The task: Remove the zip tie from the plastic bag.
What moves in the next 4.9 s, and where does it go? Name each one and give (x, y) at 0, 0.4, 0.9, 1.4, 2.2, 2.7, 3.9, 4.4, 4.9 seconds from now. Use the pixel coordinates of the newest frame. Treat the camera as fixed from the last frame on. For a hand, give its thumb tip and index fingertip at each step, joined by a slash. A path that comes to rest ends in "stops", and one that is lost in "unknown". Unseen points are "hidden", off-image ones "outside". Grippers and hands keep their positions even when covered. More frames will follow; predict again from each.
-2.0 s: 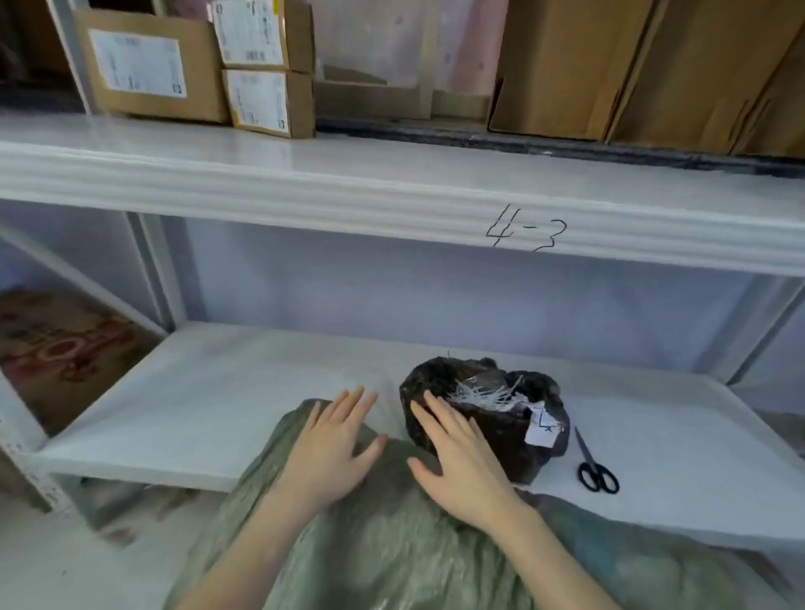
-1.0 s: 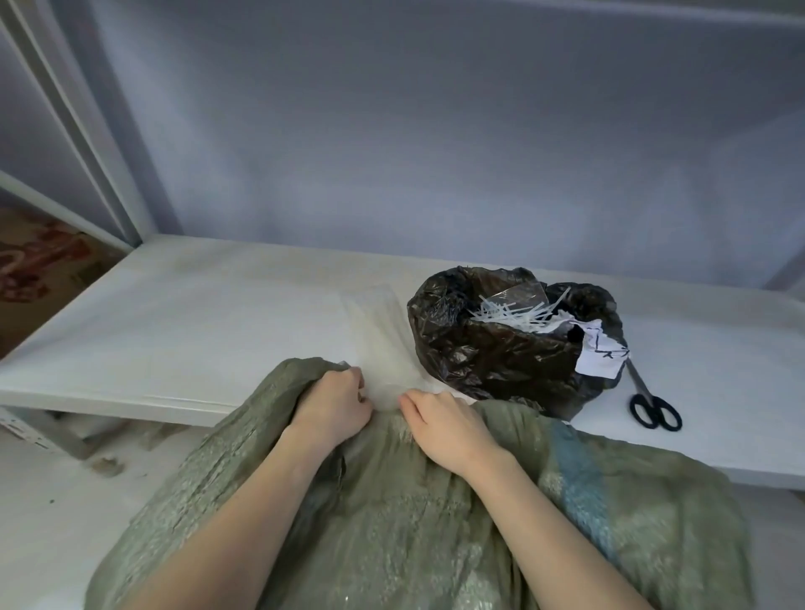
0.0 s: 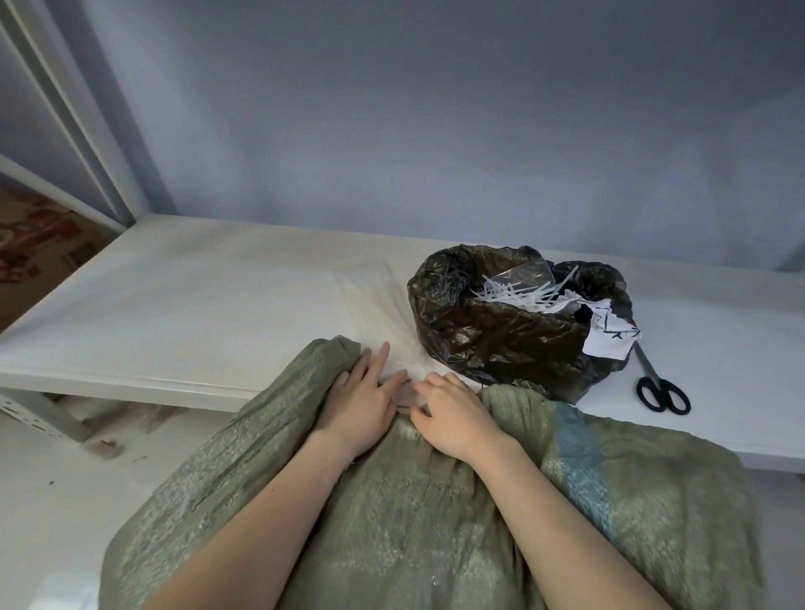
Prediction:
green woven sack: (415, 506) (417, 509) (416, 509) (415, 508) (415, 509) (408, 505) outside outside outside
white zip tie: hidden hidden hidden hidden hidden (394, 348) hidden hidden outside
clear plastic bag of zip ties: (380, 321) (381, 324) (382, 324) (386, 326) (395, 329) (402, 330) hidden hidden (658, 498)
left hand: (394, 392)/(406, 364) (400, 383)/(393, 377) (396, 369)/(388, 380) (399, 379)/(384, 384) (389, 379)/(377, 388) (392, 330)/(395, 337) unknown
right hand: (412, 402)/(412, 384) (415, 402)/(416, 406) (414, 402)/(409, 395) (414, 403)/(410, 403) (408, 404)/(394, 401) (412, 401)/(402, 374) unknown

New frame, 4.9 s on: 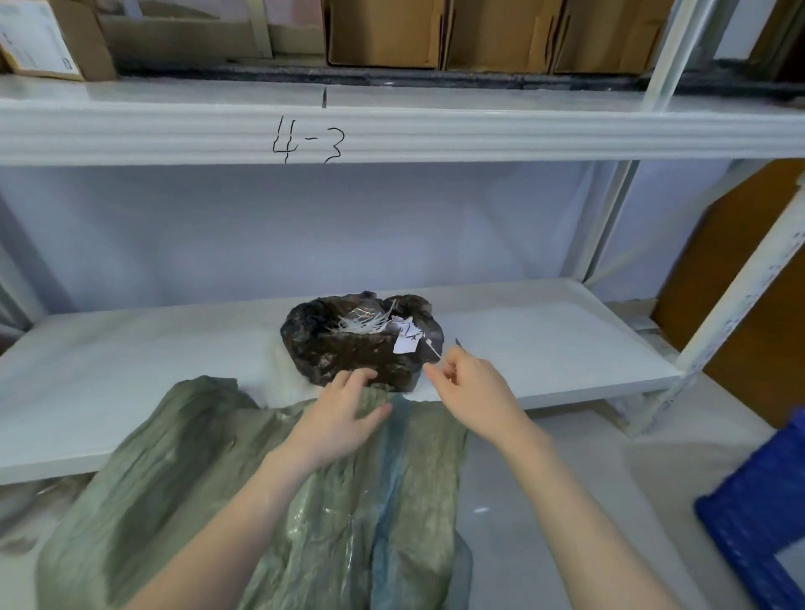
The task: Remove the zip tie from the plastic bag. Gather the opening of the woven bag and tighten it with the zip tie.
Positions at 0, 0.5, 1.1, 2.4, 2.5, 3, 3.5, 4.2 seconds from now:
green woven sack: (308, 509) (312, 517) (318, 489) (311, 470) (309, 471) (314, 480) stops
white zip tie: (435, 352) (429, 335) (420, 313) (424, 319) (416, 330) (414, 319) (412, 307) hidden
left hand: (390, 403)/(375, 373) (395, 406)/(372, 383) (370, 334)/(359, 349) (336, 323)/(338, 298) (327, 319)/(328, 289) (368, 337)/(383, 307) (336, 326)/(331, 358) (333, 320)/(366, 324)
right hand: (428, 361)/(446, 379) (417, 405)/(462, 388) (393, 369)/(401, 345) (363, 347)/(392, 327) (355, 338)/(391, 330) (351, 366)/(377, 324) (354, 356)/(367, 314) (323, 357)/(348, 324)

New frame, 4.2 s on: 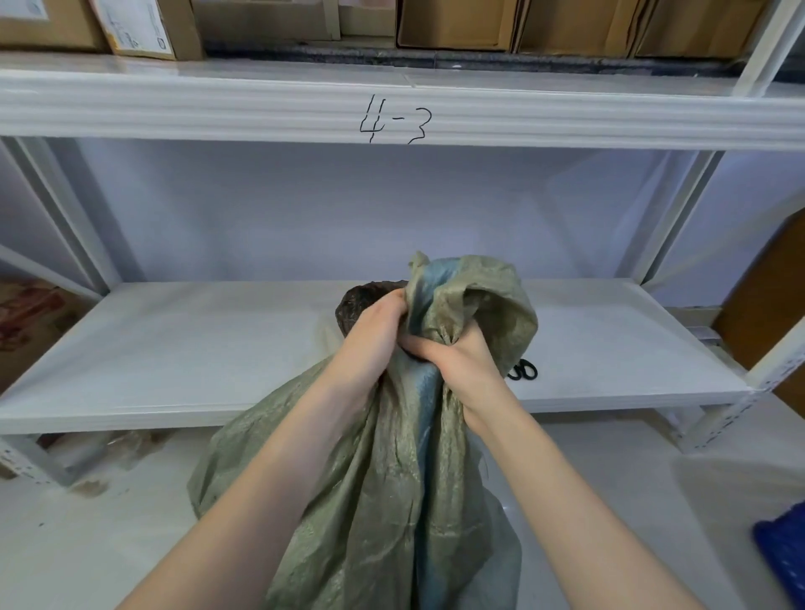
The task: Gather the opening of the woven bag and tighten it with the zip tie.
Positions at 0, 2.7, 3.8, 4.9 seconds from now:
green woven sack: (390, 459) (404, 465) (402, 474) (397, 475)
white zip tie: hidden hidden (481, 302) (442, 348)
left hand: (408, 303)/(440, 309) (423, 329)/(404, 300) (411, 338)/(416, 330) (409, 319)/(402, 324)
right hand: (395, 339)/(417, 308) (408, 330)/(438, 298) (479, 296)/(473, 304) (421, 331)/(412, 334)

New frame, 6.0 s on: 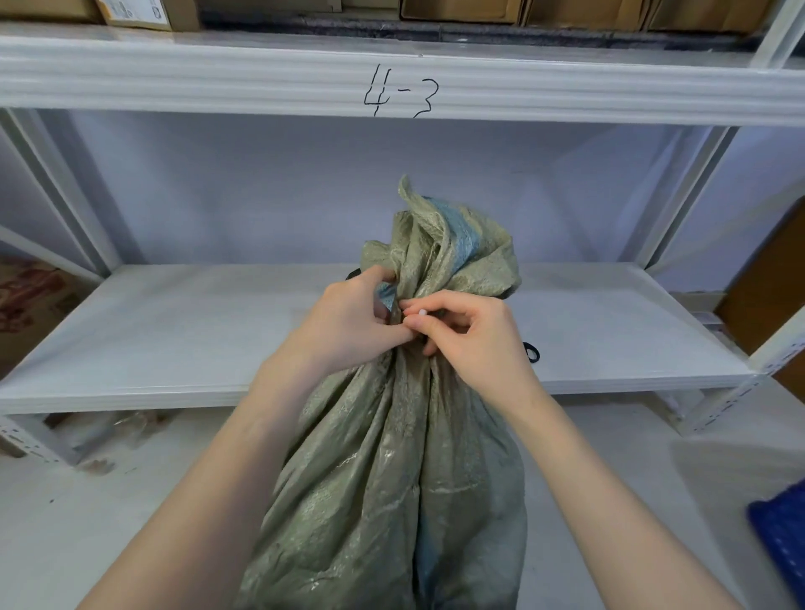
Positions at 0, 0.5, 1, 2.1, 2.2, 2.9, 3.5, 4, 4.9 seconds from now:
left hand: (415, 321)/(400, 273) (414, 307)/(410, 282) (420, 311)/(424, 308) (423, 310)/(428, 308) (424, 310)/(429, 308) (432, 318)/(439, 304) (430, 318)/(429, 315) (425, 319)/(425, 316) (425, 321)/(424, 318)
right hand: (410, 316)/(404, 314) (417, 312)/(411, 307) (426, 317)/(427, 306) (430, 315)/(429, 307) (429, 315)/(424, 309) (444, 306)/(443, 290) (431, 301)/(436, 336) (437, 299)/(445, 336) (420, 305)/(434, 350)

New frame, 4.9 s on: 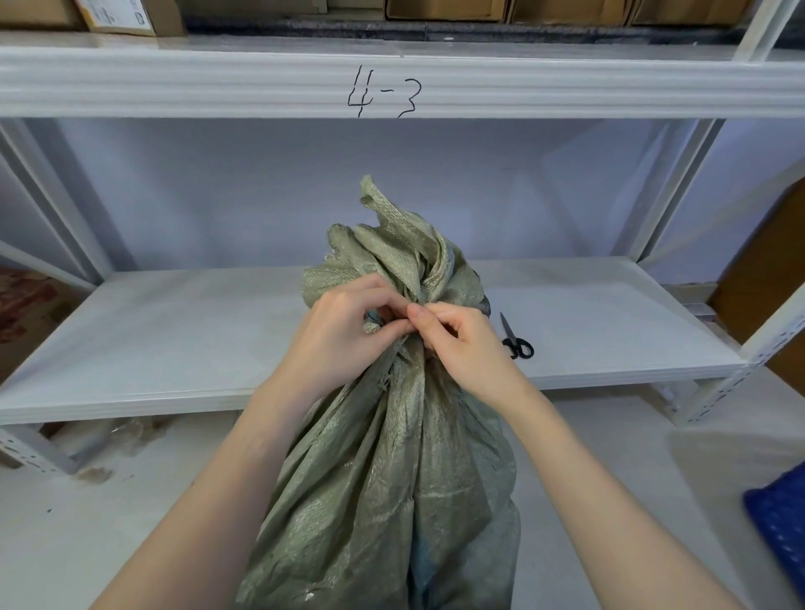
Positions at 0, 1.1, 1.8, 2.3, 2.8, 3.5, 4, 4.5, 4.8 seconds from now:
green woven sack: (394, 453) (397, 448) (397, 451) (397, 451) (395, 455) (390, 457) (389, 456) (388, 463) (364, 379)
white zip tie: (410, 317) (417, 320) (411, 326) (418, 322) (435, 329) (412, 328) (416, 327) (425, 311) (421, 316)
left hand: (414, 320)/(413, 317) (403, 324)/(400, 326) (407, 330)/(404, 328) (401, 327)/(398, 326) (405, 333)/(410, 331) (395, 332)/(396, 329) (395, 331)/(394, 329) (407, 320)/(403, 268) (472, 300)/(485, 258)
right hand: (409, 304)/(423, 349) (418, 299)/(423, 353) (412, 318)/(430, 355) (426, 313)/(406, 334) (408, 322)/(422, 361) (414, 322)/(400, 342) (417, 320)/(404, 344) (421, 325)/(419, 321) (508, 300)/(490, 285)

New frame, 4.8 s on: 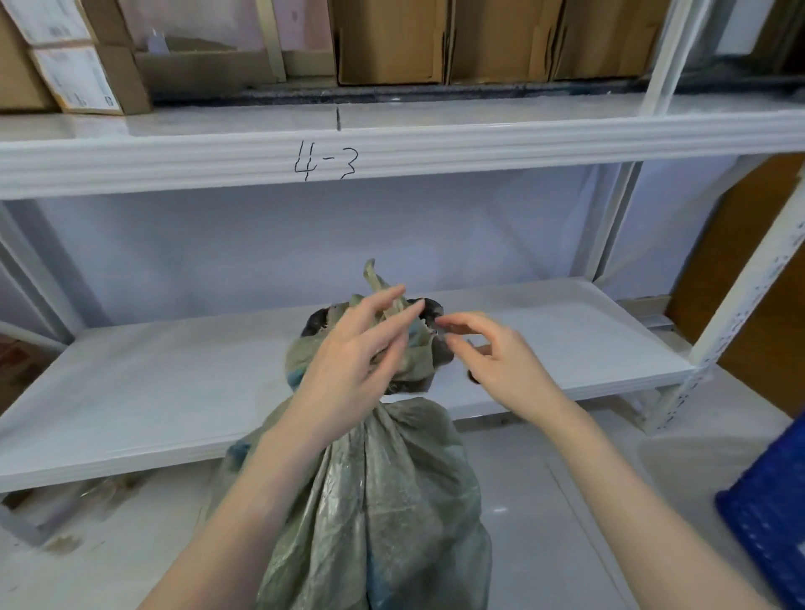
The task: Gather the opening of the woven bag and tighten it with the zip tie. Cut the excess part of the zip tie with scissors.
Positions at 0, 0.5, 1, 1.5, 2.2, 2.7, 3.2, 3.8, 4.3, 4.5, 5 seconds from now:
white zip tie: (375, 352) (368, 361) (368, 361) (368, 361) (368, 361) (368, 361) (347, 330) (329, 323) stops
black-handled scissors: (474, 374) (474, 374) (474, 374) (481, 363) (503, 299) (424, 355) (401, 377) (379, 386) (367, 379) (363, 379) (357, 379)
left hand: (408, 336)/(420, 297) (508, 341)/(514, 313) (489, 382)/(480, 363) (492, 376)/(482, 357) (517, 342)/(512, 302) (337, 383)/(366, 367) (339, 351)/(359, 346) (331, 324)/(329, 336) stops
right hand: (446, 332)/(431, 320) (547, 333)/(532, 321) (526, 383)/(514, 363) (505, 385)/(492, 369) (497, 316)/(509, 334) (396, 378)/(426, 384) (379, 399)/(415, 398) (389, 404)/(416, 405) (370, 389)/(398, 391) (357, 393)/(394, 392) (340, 398)/(385, 391)

